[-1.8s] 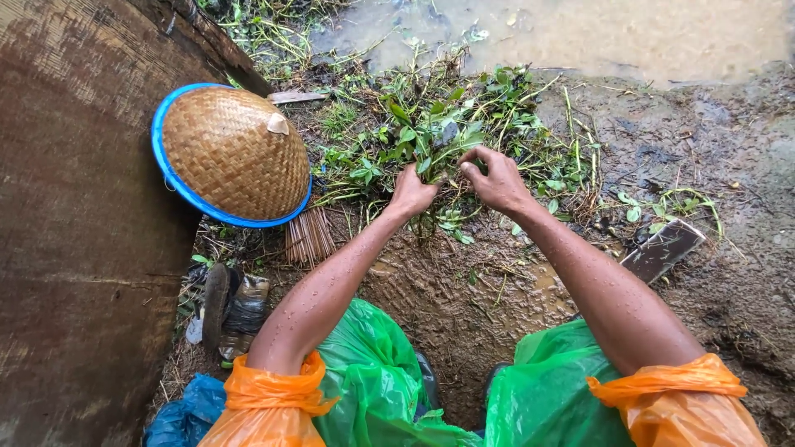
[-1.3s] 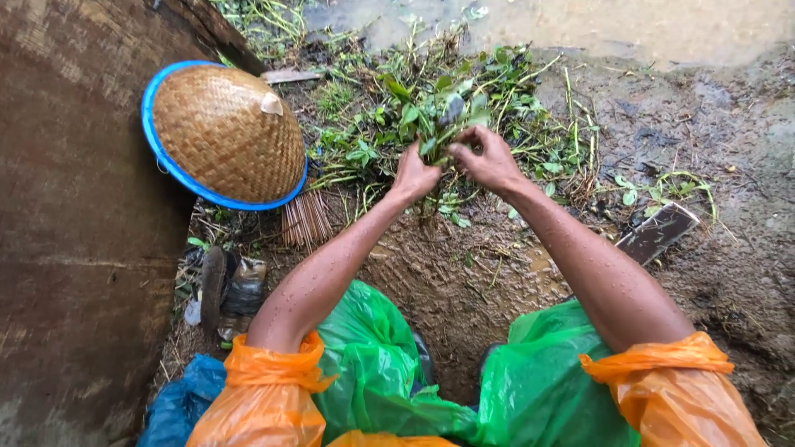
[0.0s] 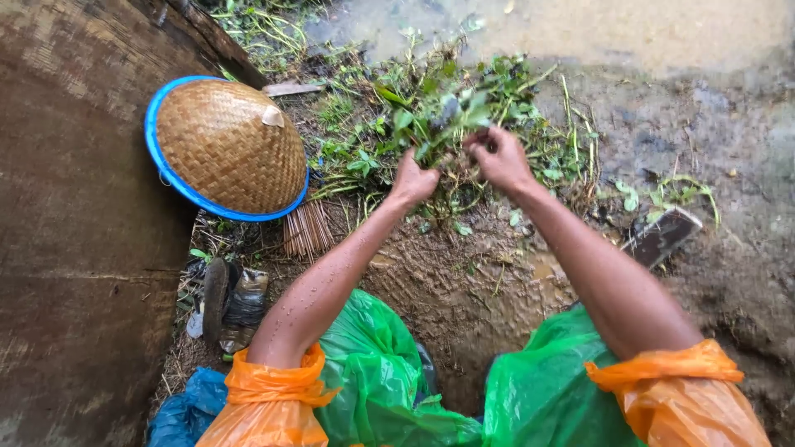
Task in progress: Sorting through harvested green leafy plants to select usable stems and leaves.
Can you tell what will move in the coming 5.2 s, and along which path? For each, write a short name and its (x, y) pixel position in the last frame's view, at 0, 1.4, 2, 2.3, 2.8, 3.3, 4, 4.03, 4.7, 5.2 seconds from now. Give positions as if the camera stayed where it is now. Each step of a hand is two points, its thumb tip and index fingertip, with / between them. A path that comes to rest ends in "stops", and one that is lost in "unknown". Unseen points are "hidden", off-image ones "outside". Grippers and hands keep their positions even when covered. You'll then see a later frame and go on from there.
bunch of green leafy plants: (441, 129) (428, 132) (441, 125) (440, 125) (449, 124) (460, 123) (463, 127) (464, 125) (462, 122) (469, 129)
left hand: (439, 174)/(432, 153) (449, 166)/(445, 147) (442, 159)/(443, 136) (447, 159)/(445, 142) (438, 159)/(449, 142) (449, 163)/(448, 121) (458, 161)/(462, 137) (456, 162)/(456, 134) (456, 160)/(451, 127) (447, 174)/(466, 141)
right hand: (472, 148)/(467, 144) (437, 130)/(442, 126) (454, 127)/(464, 126) (449, 132)/(454, 124) (463, 129)/(468, 126) (477, 118)/(477, 117) (503, 131)/(499, 124) (502, 130)/(498, 125) (497, 123)/(484, 120) (482, 126)/(481, 130)

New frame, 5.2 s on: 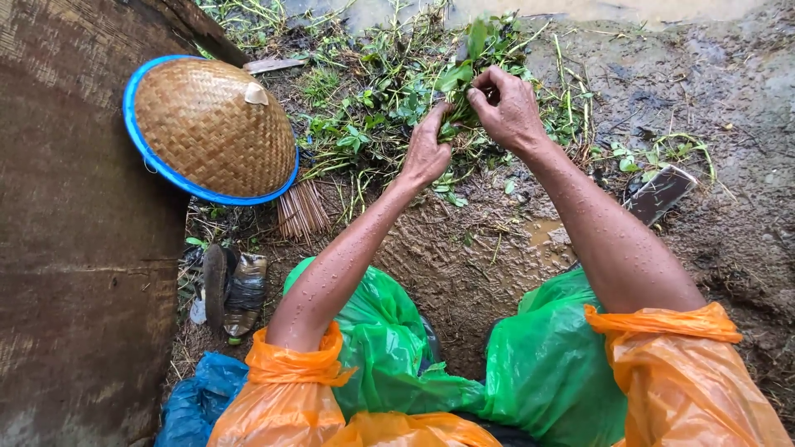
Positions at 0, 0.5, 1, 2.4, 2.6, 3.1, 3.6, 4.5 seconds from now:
bunch of green leafy plants: (461, 94) (463, 99) (455, 96) (459, 93) (460, 92) (447, 93) (424, 88) (431, 94)
left hand: (440, 144)/(458, 108) (440, 148)/(459, 107) (462, 119)/(454, 92) (461, 115)/(448, 92) (465, 114)/(459, 98) (446, 110)/(444, 100) (431, 98)/(428, 88) (446, 108)/(433, 92)
right hand: (473, 91)/(473, 95) (467, 89)/(466, 93) (473, 88)/(468, 94) (481, 70)/(480, 87) (483, 67)/(482, 84) (482, 76)/(474, 81) (469, 85)/(471, 78) (459, 82)/(462, 92)

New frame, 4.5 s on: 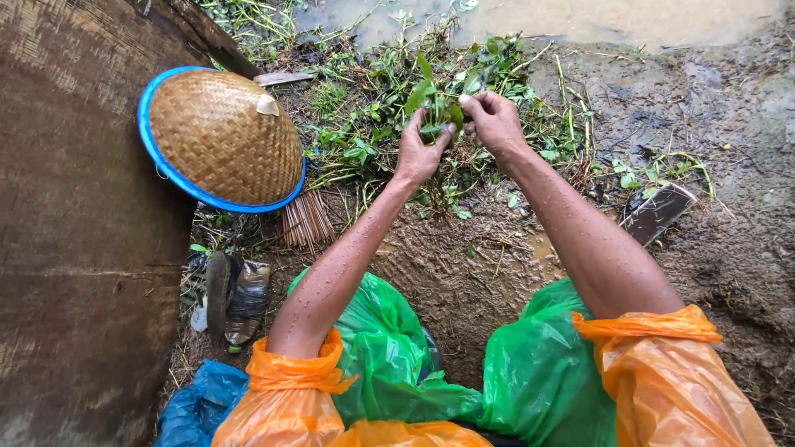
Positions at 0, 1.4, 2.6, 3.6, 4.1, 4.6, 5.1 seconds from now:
bunch of green leafy plants: (436, 109) (454, 118) (443, 119) (445, 110) (442, 111) stops
left hand: (450, 123)/(437, 107) (470, 142)/(458, 118) (458, 133)/(444, 115) (450, 122)/(445, 121) (449, 126)/(444, 122) (459, 134)/(452, 125) (451, 134)/(444, 128)
right hand: (463, 99)/(465, 108) (498, 88)/(511, 81) (454, 122)/(455, 142) (460, 107)/(463, 106) (444, 113)/(458, 116) (445, 114)/(451, 113) (445, 121)/(445, 112)

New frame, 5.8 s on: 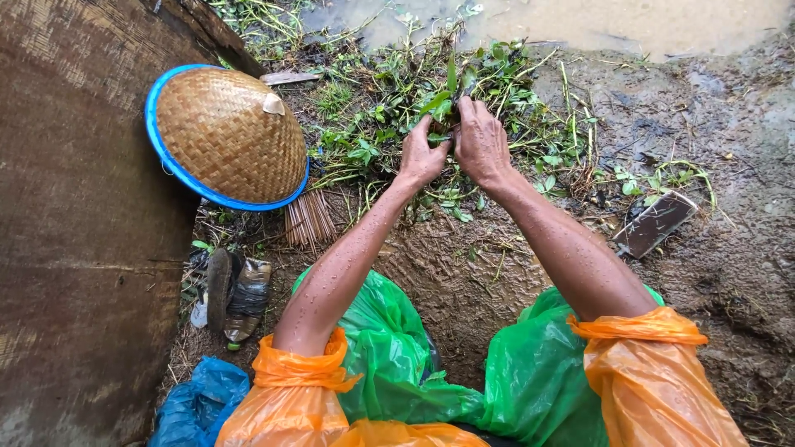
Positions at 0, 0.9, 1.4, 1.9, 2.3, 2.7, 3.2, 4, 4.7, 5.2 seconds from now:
bunch of green leafy plants: (442, 117) (427, 117) (426, 126) (430, 129) (430, 130) (429, 130) (429, 127) (423, 120) stops
left hand: (451, 140)/(446, 130) (441, 127)/(433, 122) (446, 120)/(422, 114) (450, 127)/(442, 136) (442, 128)/(436, 132) (438, 131)/(432, 134) (437, 124)/(429, 131) (442, 124)/(427, 111) (447, 125)/(439, 110) (442, 123)/(436, 125)
right hand: (460, 126)/(458, 114) (481, 126)/(477, 120) (458, 134)/(457, 133) (459, 136)/(456, 133) (459, 129)/(458, 120) (465, 128)/(458, 118) (453, 129)/(458, 122) (458, 124)/(454, 123) (457, 127)/(455, 123) (452, 127)/(451, 116)

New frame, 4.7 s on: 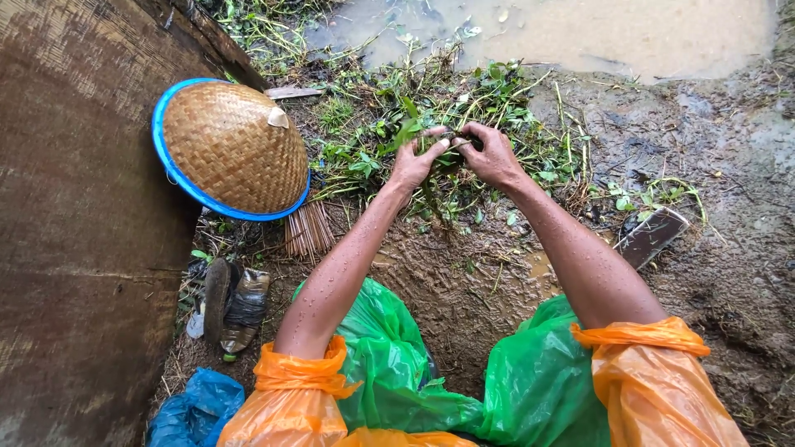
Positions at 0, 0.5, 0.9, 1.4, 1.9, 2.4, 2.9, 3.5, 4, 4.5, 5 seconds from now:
left hand: (447, 142)/(439, 128) (442, 140)/(436, 142) (450, 150)/(444, 150) (447, 147)/(441, 147) (446, 147)/(439, 150) (438, 146)/(432, 138) (437, 147)/(432, 142) (440, 138)/(438, 135) (446, 135)/(441, 129) (452, 129)/(448, 126) (450, 127)/(446, 119)
right hand: (456, 144)/(454, 140) (452, 144)/(451, 133) (462, 134)/(463, 132) (458, 139)/(455, 139) (452, 146)/(457, 142) (449, 142)/(453, 138) (453, 140)/(454, 146) (453, 133)/(453, 137) (449, 130)/(450, 134) (494, 120)/(491, 117) (452, 129)/(452, 140)

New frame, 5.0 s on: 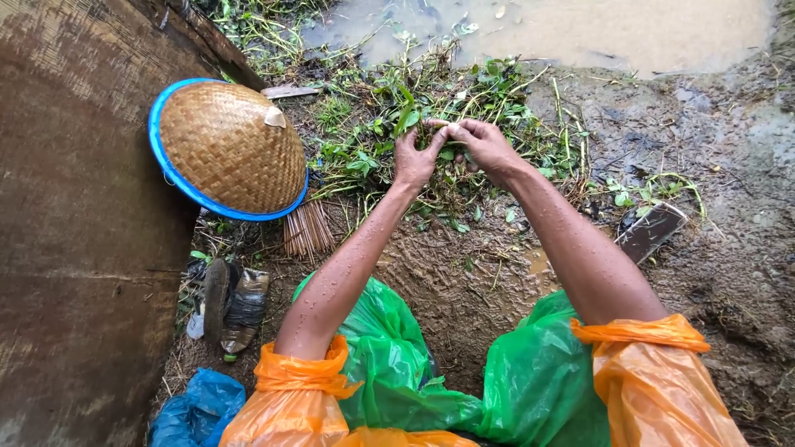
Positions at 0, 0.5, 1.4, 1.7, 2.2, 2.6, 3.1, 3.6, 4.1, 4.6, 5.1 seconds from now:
bunch of green leafy plants: (424, 130) (425, 133) (432, 139) (435, 139) (438, 140) (433, 137) (425, 135) (424, 136) (424, 135) (429, 138) (431, 138)
left hand: (448, 124)/(444, 116) (445, 134)/(441, 124) (449, 148)/(447, 145) (451, 152)/(448, 149) (453, 154)/(452, 150) (453, 148)/(444, 138) (448, 147)/(439, 140) (447, 137)/(440, 131) (446, 139)/(441, 135) (454, 144)/(452, 141) (451, 145)/(447, 138)
right hand: (450, 126)/(450, 137) (459, 131)/(455, 129) (456, 147)/(460, 148) (456, 153)/(457, 151) (461, 154)/(461, 146) (472, 149)/(466, 144) (450, 142)/(444, 146) (454, 140)/(455, 142) (449, 148)/(448, 149) stops

